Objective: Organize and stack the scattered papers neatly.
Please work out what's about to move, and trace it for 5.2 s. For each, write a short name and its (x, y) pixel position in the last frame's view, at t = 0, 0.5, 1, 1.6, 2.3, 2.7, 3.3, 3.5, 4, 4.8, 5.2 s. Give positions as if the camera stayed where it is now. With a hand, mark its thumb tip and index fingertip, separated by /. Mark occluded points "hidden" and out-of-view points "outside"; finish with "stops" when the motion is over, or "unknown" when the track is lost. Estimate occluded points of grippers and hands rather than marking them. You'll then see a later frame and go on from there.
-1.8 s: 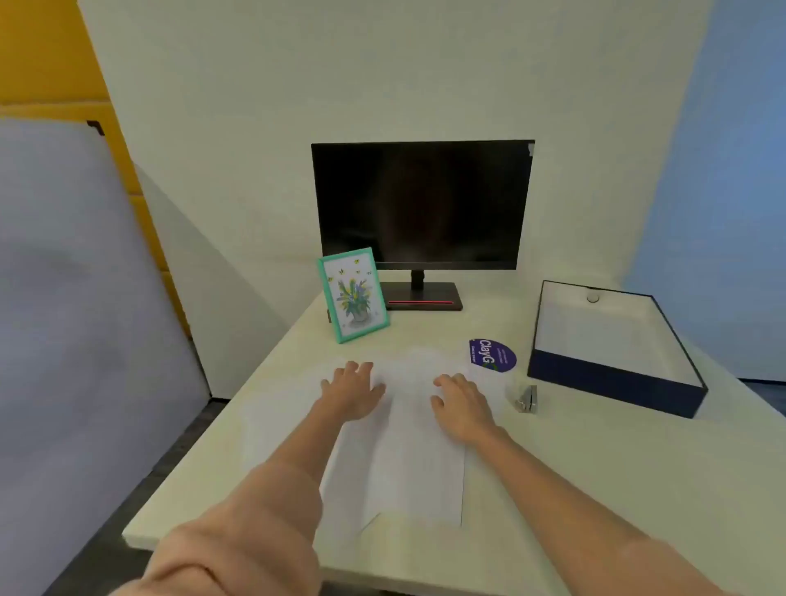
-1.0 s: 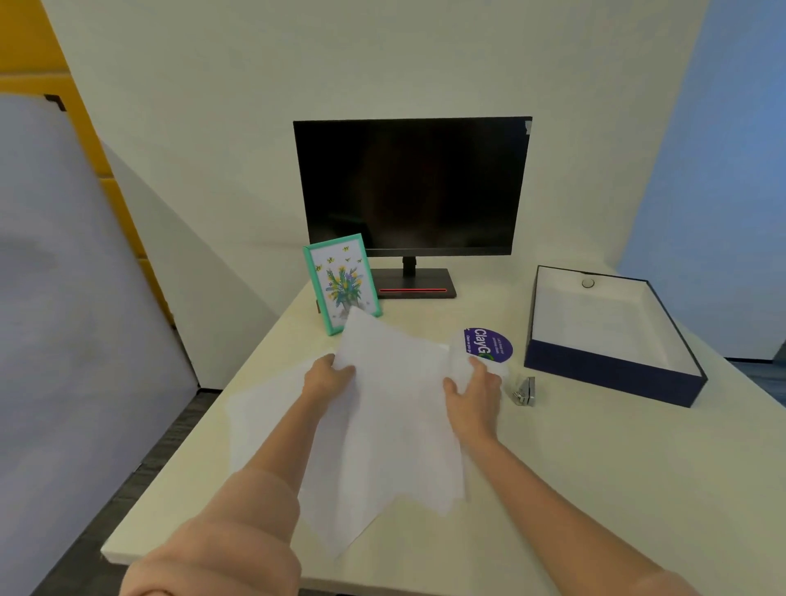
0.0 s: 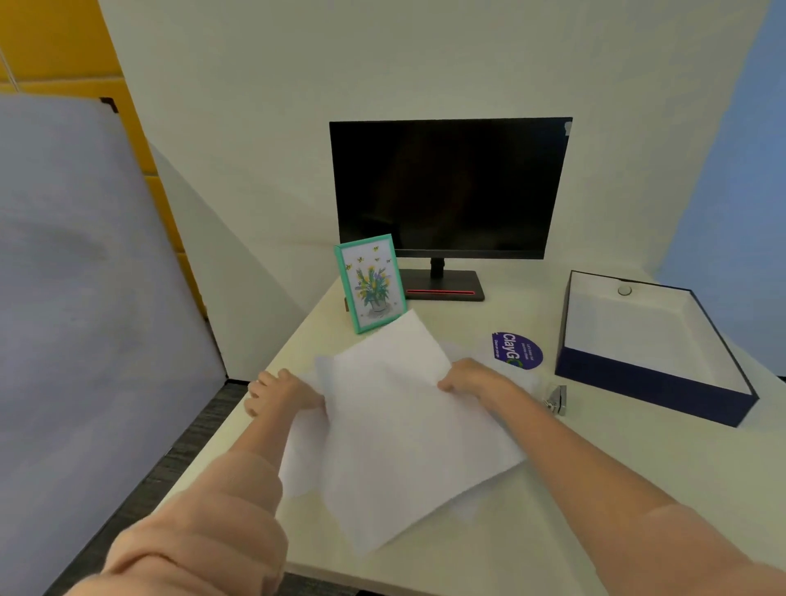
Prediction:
stack of white paper sheets: (408, 430) (381, 443) (383, 413) (397, 414) (374, 416) (410, 402) (427, 426) (431, 427) (444, 294) (447, 315) (451, 312)
left hand: (329, 399)/(283, 380) (293, 353)/(267, 364) (312, 377)/(320, 372) (330, 381)/(326, 377) (344, 403)/(332, 390) (378, 385)/(375, 379) (387, 381)/(364, 375) (391, 385)/(378, 382) (385, 289)/(379, 278) (394, 276)/(344, 232) (425, 251)/(429, 243)
right hand: (444, 387)/(444, 384) (415, 398)/(424, 383) (430, 388)/(434, 382) (447, 398)/(451, 392) (424, 382)/(441, 382) (482, 406)/(486, 386) (480, 398)/(497, 397) (483, 408)/(485, 404) (492, 284)/(498, 267) (532, 243)/(518, 230) (506, 263)/(507, 248)

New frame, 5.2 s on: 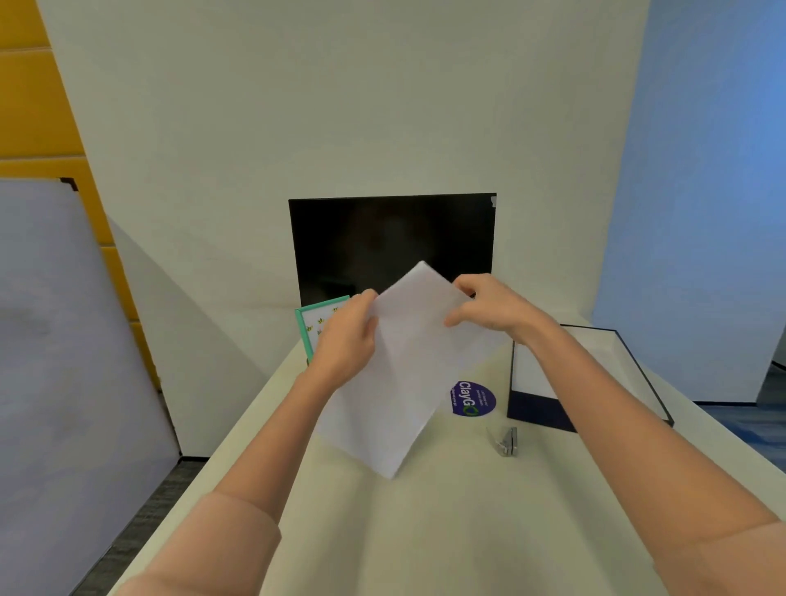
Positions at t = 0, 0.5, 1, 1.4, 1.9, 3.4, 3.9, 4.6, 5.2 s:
stack of white paper sheets: (399, 366) (395, 382) (393, 400) (393, 396) (405, 361) (400, 423) (421, 529) (422, 532) (416, 516)
left hand: (375, 313)/(378, 305) (325, 348)/(306, 328) (313, 367)/(314, 327) (323, 365)/(318, 349) (347, 284)/(323, 276) (345, 332)/(288, 297) (367, 451)/(343, 417) (350, 424)/(353, 426) (349, 428)/(352, 432)
right hand: (444, 320)/(445, 307) (458, 360)/(464, 347) (470, 352)/(454, 333) (479, 359)/(468, 352) (439, 316)/(436, 302) (455, 325)/(455, 282) (461, 455)/(458, 412) (468, 450)/(469, 411) (453, 437)/(453, 425)

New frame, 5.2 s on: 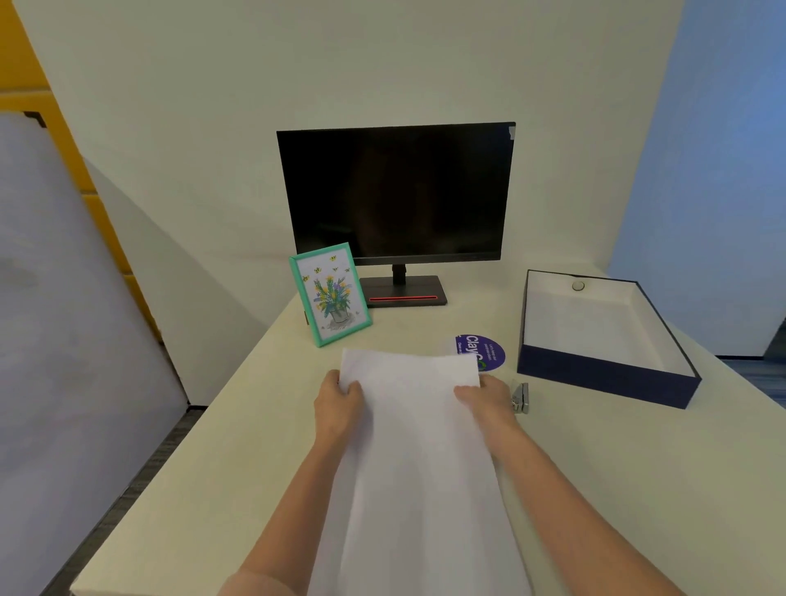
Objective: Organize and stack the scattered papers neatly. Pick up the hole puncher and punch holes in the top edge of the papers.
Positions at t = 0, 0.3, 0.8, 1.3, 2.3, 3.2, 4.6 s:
stack of white paper sheets: (420, 473) (408, 320) (404, 327) (404, 330) (434, 487) (439, 488) (440, 480)
small silver hole puncher: (521, 398) (521, 398) (521, 398) (521, 398) (521, 398) hidden (371, 376)
left hand: (349, 385)/(352, 389) (331, 261)/(330, 264) (335, 263)/(323, 210) (325, 253)/(308, 225) (351, 392)/(354, 393) stops
right hand: (460, 394)/(460, 381) (467, 249)/(462, 253) (468, 252)/(468, 199) (479, 253)/(459, 214) (474, 403)/(455, 371) (513, 398)/(520, 388) (370, 375)/(367, 370)

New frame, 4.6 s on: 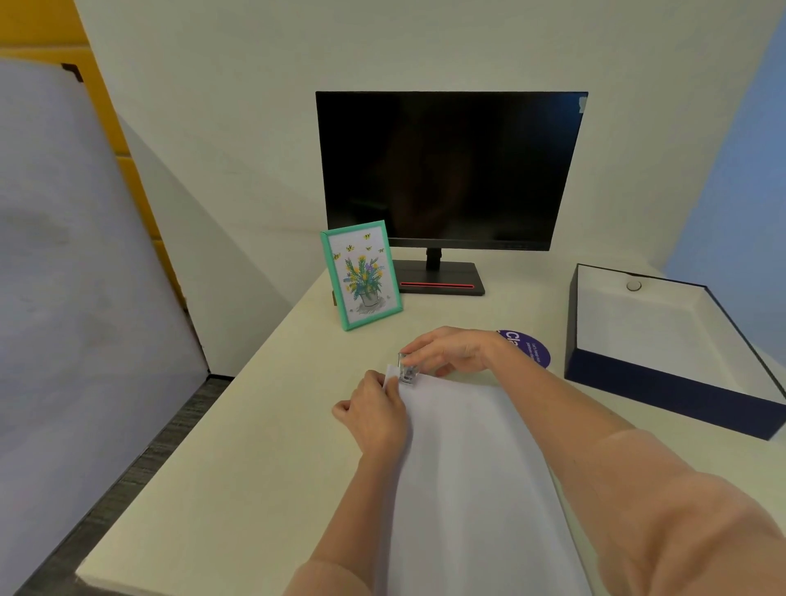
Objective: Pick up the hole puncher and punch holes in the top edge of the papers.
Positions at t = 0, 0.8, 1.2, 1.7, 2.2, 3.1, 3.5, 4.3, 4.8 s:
small silver hole puncher: (407, 369) (408, 372) (410, 373) (407, 368) (428, 376) (463, 378) (461, 379) (460, 379) (482, 382)
left hand: (382, 376)/(385, 387) (377, 380)/(384, 387) (377, 381)/(382, 387) (375, 379)/(382, 386) (373, 379)/(382, 385) (372, 378)/(380, 384) (373, 378)/(382, 383) (402, 387)/(384, 370) (403, 386)/(385, 370)
right hand: (402, 366)/(398, 360) (398, 367)/(398, 362) (398, 365)/(403, 358) (404, 374)/(398, 357) (409, 363)/(413, 363) (445, 367)/(447, 367) (440, 364)/(448, 367) (448, 376)/(445, 364) (455, 363)/(464, 365)

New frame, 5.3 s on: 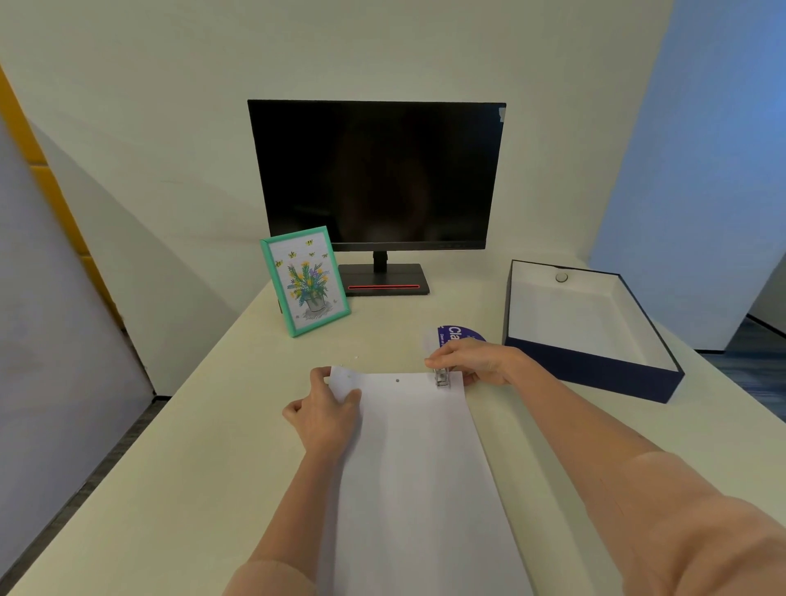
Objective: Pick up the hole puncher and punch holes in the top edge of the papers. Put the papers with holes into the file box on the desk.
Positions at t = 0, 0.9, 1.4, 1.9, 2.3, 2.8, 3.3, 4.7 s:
stack of white paper sheets: (414, 484) (414, 483) (415, 483) (413, 483) (412, 483) (412, 481) (404, 481) (387, 333)
small silver hole puncher: (442, 376) (445, 375) (447, 378) (443, 374) (440, 369) (447, 359) hidden (534, 415)
left hand: (349, 385)/(331, 373) (349, 384)/(331, 373) (348, 385)/(331, 373) (347, 384)/(331, 372) (347, 384)/(331, 373) (348, 386)/(334, 376) (349, 381)/(341, 388) (323, 309)/(308, 291)
right hand: (423, 364)/(428, 365) (428, 365)/(434, 367) (431, 364)/(440, 364) (431, 372)/(434, 363) (429, 373)/(433, 360) (438, 352)/(442, 356) (481, 397)/(507, 387) (450, 299)/(444, 288)

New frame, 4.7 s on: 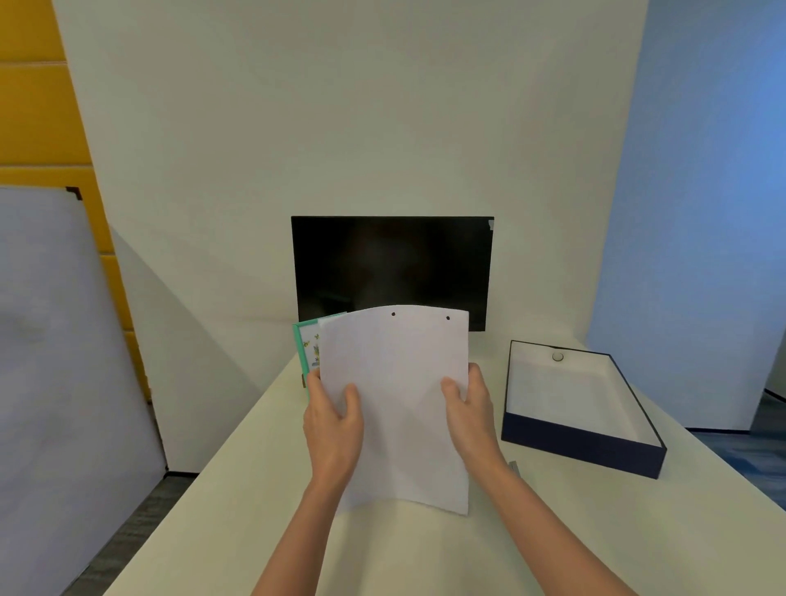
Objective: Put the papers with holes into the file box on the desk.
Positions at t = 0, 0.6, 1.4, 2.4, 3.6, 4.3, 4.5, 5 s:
stack of white paper sheets: (398, 408) (407, 404) (397, 437) (394, 439) (413, 405) (574, 369) (572, 377) (568, 400)
left hand: (348, 387)/(336, 372) (366, 372)/(369, 354) (324, 423)/(266, 374) (433, 373)/(428, 349) (368, 435)/(358, 414) (513, 387)/(527, 385) (519, 386)/(531, 386) (523, 405)/(522, 402)
right hand: (448, 380)/(443, 371) (440, 336)/(435, 314) (473, 409)/(505, 358) (466, 361)/(459, 357) (466, 456)/(464, 419) (631, 396)/(640, 378) (623, 395)/(631, 378) (615, 424)/(615, 415)

